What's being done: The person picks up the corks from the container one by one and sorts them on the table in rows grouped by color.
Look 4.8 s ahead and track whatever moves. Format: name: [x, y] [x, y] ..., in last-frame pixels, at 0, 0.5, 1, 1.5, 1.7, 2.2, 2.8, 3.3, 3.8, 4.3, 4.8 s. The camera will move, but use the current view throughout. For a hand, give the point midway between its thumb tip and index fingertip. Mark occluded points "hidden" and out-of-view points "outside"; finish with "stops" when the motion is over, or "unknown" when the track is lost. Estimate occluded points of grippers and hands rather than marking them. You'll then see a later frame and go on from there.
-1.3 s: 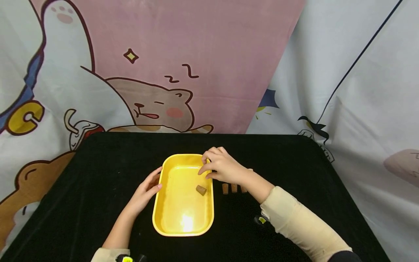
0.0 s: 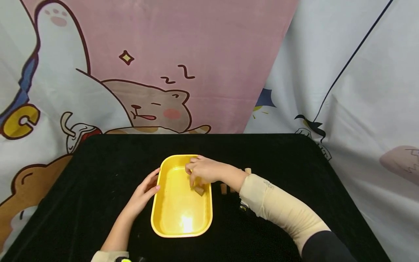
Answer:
brown cork: [199, 191] [199, 191] [199, 191] [200, 194] [199, 195] [195, 193] [192, 182] [203, 173] [225, 169] [243, 173] [248, 179]
right hand: [200, 187] [199, 190] [200, 193] [201, 193] [201, 193] [201, 192] [201, 182] [213, 175] [233, 174] [249, 179] [254, 185]

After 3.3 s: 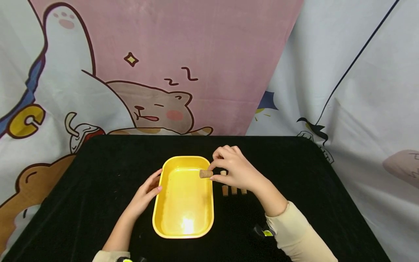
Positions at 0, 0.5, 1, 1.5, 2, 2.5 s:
brown cork: [206, 174] [228, 170] [245, 175] [250, 181] [254, 184] [254, 187]
right hand: [215, 176] [235, 176] [251, 181] [256, 187] [259, 190] [259, 192]

